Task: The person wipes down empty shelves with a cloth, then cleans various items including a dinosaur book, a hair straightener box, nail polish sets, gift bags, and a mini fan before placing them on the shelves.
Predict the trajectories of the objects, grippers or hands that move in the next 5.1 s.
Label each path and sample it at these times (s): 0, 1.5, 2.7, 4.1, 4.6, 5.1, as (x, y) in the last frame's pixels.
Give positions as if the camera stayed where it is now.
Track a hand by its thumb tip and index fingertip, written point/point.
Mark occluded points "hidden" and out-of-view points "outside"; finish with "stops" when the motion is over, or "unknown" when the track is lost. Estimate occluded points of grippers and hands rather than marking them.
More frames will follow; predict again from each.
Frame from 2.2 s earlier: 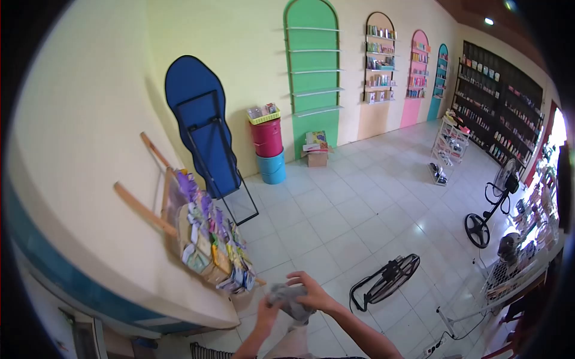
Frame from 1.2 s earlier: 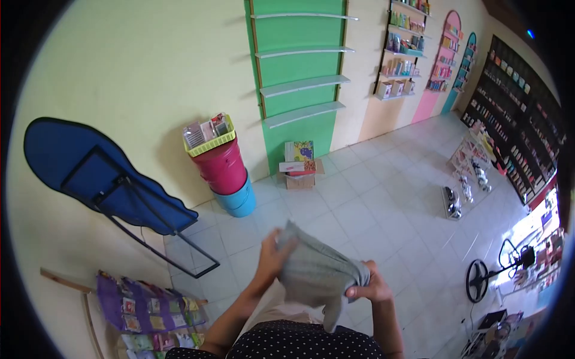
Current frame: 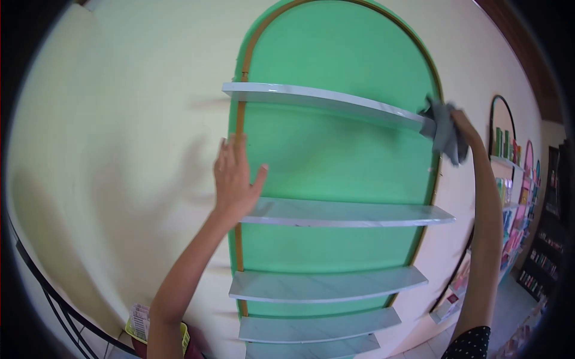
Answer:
grey cleaning cloth: (445, 130) (294, 97) (454, 139) (289, 92) (442, 128) (456, 132)
left hand: (259, 165)/(242, 138) (271, 193)/(261, 191) (266, 193)/(259, 190) (263, 192)/(255, 195) (264, 189)/(258, 192) (263, 185)/(255, 190)
right hand: (449, 106)/(444, 113) (260, 83)/(268, 96) (427, 115)/(430, 124) (248, 82)/(259, 94) (413, 109)/(413, 115) (427, 111)/(430, 116)

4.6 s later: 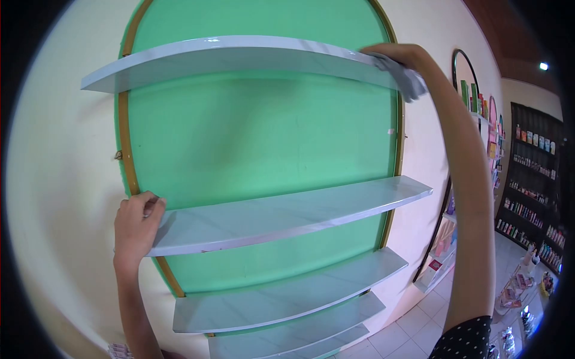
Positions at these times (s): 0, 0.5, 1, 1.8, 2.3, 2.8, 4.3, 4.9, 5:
grey cleaning cloth: (402, 76) (422, 81) (372, 245) outside outside stops
yellow dinosaur book: hidden outside outside outside outside outside (63, 277) hidden hidden
left hand: (160, 203)/(157, 207) (156, 199)/(152, 207) (155, 193)/(148, 200) outside outside outside (74, 351)/(58, 321) unknown
right hand: (358, 53)/(359, 63) (378, 56)/(382, 65) (404, 122)/(400, 114) outside outside outside (144, 333)/(135, 277) outside outside

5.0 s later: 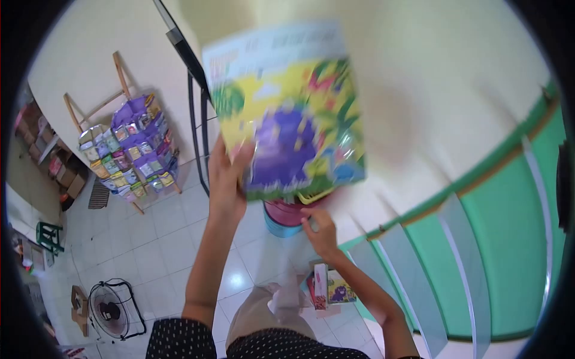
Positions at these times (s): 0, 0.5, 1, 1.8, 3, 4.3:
grey cleaning cloth: (279, 183) (274, 175) (356, 268) (427, 300) (435, 307) (403, 310)
yellow dinosaur book: (286, 115) (226, 193) (351, 251) (395, 292) (393, 306) (341, 291)
left hand: (248, 145)/(238, 122) (209, 213)/(206, 205) (316, 278)/(318, 254) (368, 319)/(382, 303) (381, 326)/(388, 304) (375, 309)/(375, 305)
right hand: (306, 217)/(306, 207) (281, 187)/(284, 184) (325, 280)/(338, 261) (402, 318)/(412, 303) (415, 304)/(426, 295) (376, 327)/(387, 308)

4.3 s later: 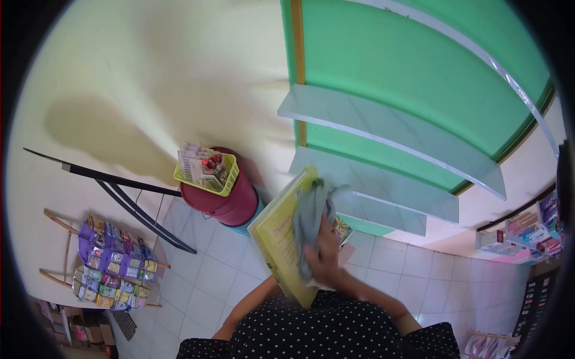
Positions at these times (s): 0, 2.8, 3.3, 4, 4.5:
grey cleaning cloth: (313, 215) (383, 278) (339, 267) (335, 270) (341, 280)
white and pink hair straightener box: (314, 242) (314, 242) (314, 242) (316, 244) (311, 256)
left hand: (321, 231)/(330, 226) (172, 18)/(155, 11) (294, 292)/(290, 285) (297, 300)/(295, 295) (299, 305)/(293, 300)
right hand: (298, 249)/(296, 225) (394, 266)/(398, 261) (334, 261)/(338, 255) (331, 263)/(336, 259) (336, 274)/(338, 268)

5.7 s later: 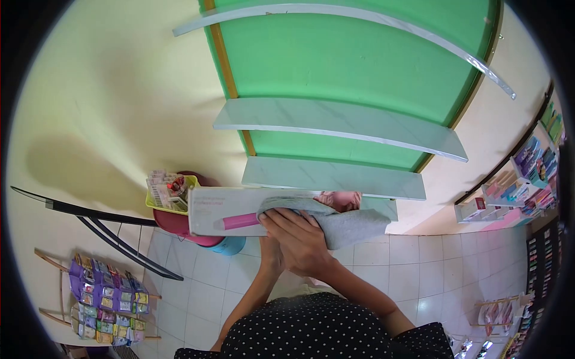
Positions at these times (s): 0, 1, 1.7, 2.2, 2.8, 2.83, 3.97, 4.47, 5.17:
grey cleaning cloth: (334, 221) (337, 230) (320, 227) (368, 256) (372, 228) (372, 223) hidden hidden (348, 234)
white and pink hair straightener box: (270, 212) (291, 234) (306, 246) (270, 219) (273, 205) (271, 202) hidden hidden hidden
left hand: (264, 229)/(272, 211) (314, 271)/(315, 234) (332, 272)/(330, 230) (270, 237)/(282, 209) (275, 225)/(273, 199) (272, 224)/(269, 196) unknown
right hand: (280, 242)/(269, 220) (329, 256)/(314, 222) (323, 246)/(306, 212) (373, 263)/(361, 243) (350, 239)/(348, 228) (370, 231)/(367, 224) unknown

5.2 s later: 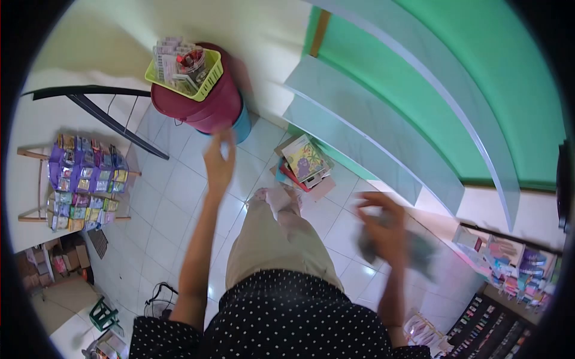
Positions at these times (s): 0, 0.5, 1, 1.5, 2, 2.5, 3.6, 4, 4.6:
grey cleaning cloth: (400, 244) (320, 198) (318, 174) (327, 199) (374, 230) (390, 236) (393, 217) (394, 200) (433, 181)
yellow dinosaur book: (303, 159) (303, 159) (307, 161) (307, 184) (316, 195) (382, 226) (366, 174) (348, 153) (352, 175)
left hand: (233, 145)/(229, 135) (260, 255)/(259, 250) (259, 256)/(259, 252) (262, 245)/(258, 239) (292, 201)/(294, 191) (374, 243)/(377, 225) (358, 205)/(354, 204) (324, 205)/(341, 192) (331, 174)/(352, 170)
right hand: (360, 218)/(362, 204) (313, 192)/(320, 183) (314, 166)/(320, 160) (316, 193)/(322, 189) (392, 217)/(384, 206) (393, 244)/(401, 216) (365, 228)/(391, 202) (377, 218)/(405, 195) (418, 202)/(400, 191)

